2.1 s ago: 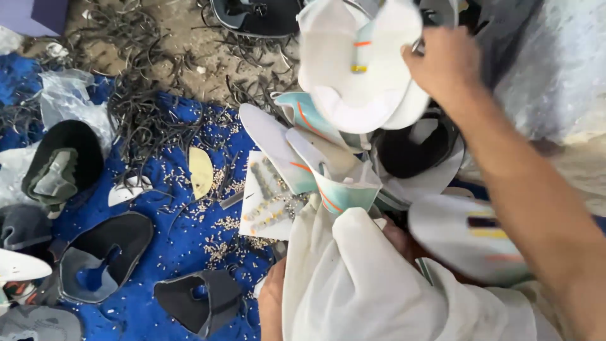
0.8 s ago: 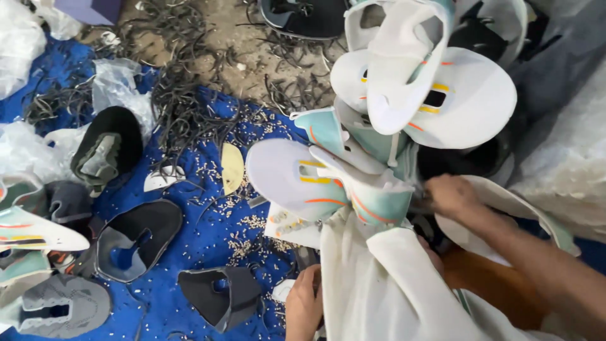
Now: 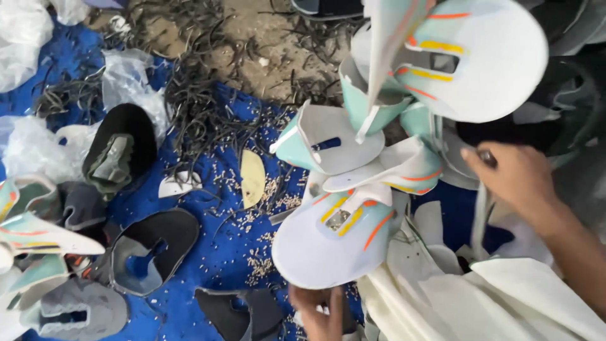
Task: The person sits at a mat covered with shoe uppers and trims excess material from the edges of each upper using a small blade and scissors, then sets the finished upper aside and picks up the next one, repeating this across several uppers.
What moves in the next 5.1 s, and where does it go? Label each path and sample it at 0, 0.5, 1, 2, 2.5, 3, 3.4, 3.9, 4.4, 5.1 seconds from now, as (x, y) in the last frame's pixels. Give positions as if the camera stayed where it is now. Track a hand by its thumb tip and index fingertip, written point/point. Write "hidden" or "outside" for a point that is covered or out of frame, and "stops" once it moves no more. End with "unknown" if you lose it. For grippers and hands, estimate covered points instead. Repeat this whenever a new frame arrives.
metal hole punch: (487, 157) (463, 169) (433, 183) hidden hidden hidden hidden hidden (331, 183) (320, 208)
flat metal striking bar with wrapped handle: hidden hidden hidden (328, 326) (328, 326) (328, 326) (328, 326) (329, 317) (329, 311) (257, 334)
white and mint shoe upper: (327, 140) (327, 140) (327, 140) (316, 134) (312, 248) (329, 263) (295, 171) (326, 211) (313, 209) (313, 209)
white and mint shoe upper: (331, 237) (335, 246) (324, 247) (224, 293) (200, 291) stops
white and mint shoe upper: (396, 170) (396, 170) (388, 184) (374, 81) stops
white and mint shoe upper: (478, 62) (475, 109) (435, 124) stops
left hand: (337, 289)/(296, 276) (323, 297)/(284, 284) (329, 294)/(293, 282) (239, 326)/(240, 305) (282, 288)/(284, 279) (304, 295)/(295, 274) (278, 205)/(277, 186) (338, 267)/(341, 243) outside/(322, 334) outside
right hand: (463, 155)/(478, 154) (464, 50)/(486, 29) (413, 190)/(420, 168) (299, 163)/(308, 136) (354, 277)/(347, 269) (368, 246)/(336, 228) (326, 147)/(304, 140) (377, 233)/(354, 217) (330, 193)/(325, 191) (323, 212)/(310, 209)

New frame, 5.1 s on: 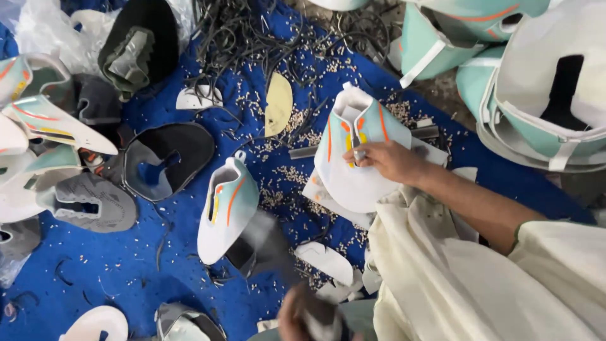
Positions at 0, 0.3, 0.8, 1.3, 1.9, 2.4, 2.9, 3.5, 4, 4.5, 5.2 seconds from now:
metal hole punch: (360, 156) (362, 148) (365, 133) (360, 120) (362, 108) (374, 94) (367, 105) (358, 117) (361, 128) (345, 175) hidden
flat metal striking bar with wrapped handle: (289, 270) (358, 209) (300, 326) (298, 227) (288, 249) (329, 208) (347, 170) (294, 312) (327, 251) (324, 291) (342, 198)
left hand: (353, 317)/(296, 292) (375, 256)/(354, 234) (354, 289)/(326, 276) (352, 260)/(330, 256) (354, 259)/(327, 244) (361, 242)/(344, 234) (366, 227)/(348, 215) (357, 254)/(318, 249) (362, 285)/(340, 266) (360, 336)/(328, 324) (360, 240)/(343, 226)
right hand: (362, 161)/(349, 155) (363, 178)/(349, 168) (361, 139)/(360, 143) (361, 109)/(358, 113) (360, 107)/(357, 111) (364, 100)/(360, 105) (354, 131)/(345, 121) (353, 121)/(350, 119) (357, 118)/(356, 119) (345, 174)/(341, 168) (344, 169)/(336, 160)

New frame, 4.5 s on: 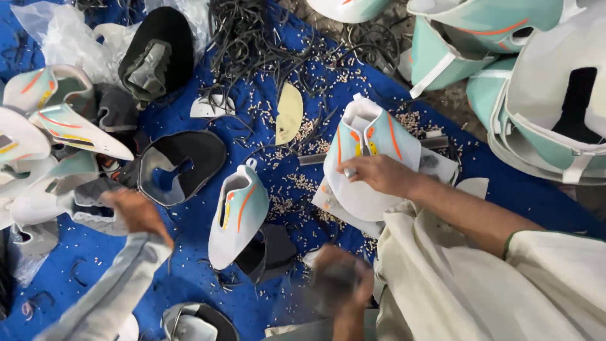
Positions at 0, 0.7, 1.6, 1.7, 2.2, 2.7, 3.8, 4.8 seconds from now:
metal hole punch: (349, 173) hidden (352, 118) (351, 131) (355, 114) (354, 106) (416, 115) hidden
flat metal striking bar with wrapped handle: (327, 289) (344, 196) (276, 305) (307, 289) (292, 303) (275, 240) (363, 272) (363, 272)
white and mint shoe upper: (369, 159) (369, 159) (369, 159) (369, 159) (369, 159) (369, 159) (350, 122) hidden
white and mint shoe upper: (238, 215) (238, 215) (238, 215) (238, 215) (238, 215) (238, 215) (238, 215) (370, 165)
left hand: (362, 335)/(330, 322) (363, 239)/(346, 224) (352, 264)/(317, 250) (358, 247)/(336, 234) (342, 272)/(309, 256) (343, 255)/(314, 247) (321, 139)/(298, 136) (348, 233)/(317, 212)
right hand: (349, 172)/(345, 166) (348, 167)/(341, 158) (348, 122)/(345, 124) (347, 135)/(348, 132) (348, 118)/(347, 119) (349, 109)/(346, 115) (412, 105)/(406, 121) (404, 187)/(393, 184)

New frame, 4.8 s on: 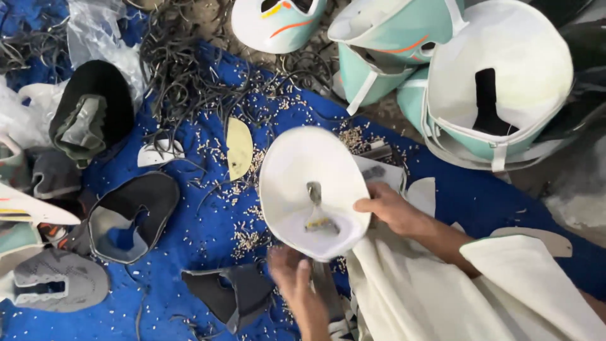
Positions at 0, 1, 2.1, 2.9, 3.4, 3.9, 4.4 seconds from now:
metal hole punch: hidden hidden (315, 185) (314, 170) (318, 151) (319, 137) (323, 125)
flat metal striking bar with wrapped handle: (329, 294) hidden hidden (295, 322) (290, 331) (236, 280) (292, 228)
white and mint shoe upper: (314, 194) (330, 178) (317, 180) stops
left hand: (310, 263)/(279, 246) (352, 248)/(347, 220) unknown
right hand: (356, 207)/(347, 205) (374, 201)/(359, 187) (321, 188)/(311, 183) (320, 174)/(316, 172) (315, 154)/(312, 156) (315, 136)/(311, 141) (315, 129)/(313, 135)

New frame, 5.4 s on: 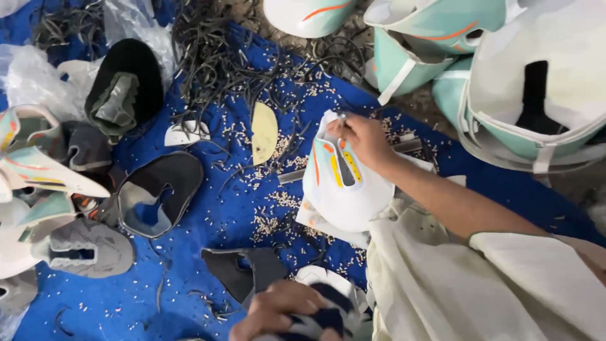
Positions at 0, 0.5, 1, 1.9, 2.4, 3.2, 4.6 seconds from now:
metal hole punch: (342, 126) (358, 120) (322, 175) (340, 133) (337, 139) (330, 130) (397, 119)
flat metal striking bar with wrapped handle: (312, 322) (317, 247) (313, 242) (305, 233) (312, 223) (288, 326) (359, 283)
left hand: (329, 289)/(293, 278) (355, 278)/(337, 268) unknown
right hand: (336, 128)/(335, 130) (347, 121)/(343, 126) (327, 182)/(324, 179) (331, 144)/(331, 151) (329, 149)/(327, 150) (326, 133)/(325, 139) (397, 107)/(383, 108)

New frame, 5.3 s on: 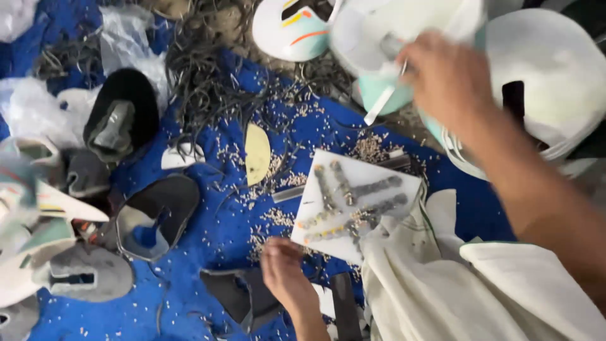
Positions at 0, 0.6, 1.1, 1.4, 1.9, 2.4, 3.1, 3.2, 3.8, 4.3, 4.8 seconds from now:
metal hole punch: (404, 68) hidden hidden hidden (327, 184) (327, 207) (326, 178) (323, 185) (318, 168) (322, 162) (326, 148)
flat metal striking bar with wrapped handle: (345, 305) (345, 305) (345, 305) hidden hidden hidden hidden (317, 339) outside (249, 319) (297, 254)
white and mint shoe upper: (407, 38) (291, 203) (328, 203) (324, 209) (326, 199) stops
left hand: (265, 251)/(270, 246) (260, 222)/(256, 213) (324, 254)/(329, 233) (349, 279)/(341, 250) unknown
right hand: (404, 78)/(399, 64) (325, 176)/(330, 143) (377, 240)/(353, 214) (354, 227)/(351, 218) (322, 192)/(321, 192) (331, 212)/(317, 204) (327, 185)/(326, 188) (326, 190)/(326, 191) (316, 176)/(315, 178) (320, 159)/(315, 162) (320, 149)/(317, 154)

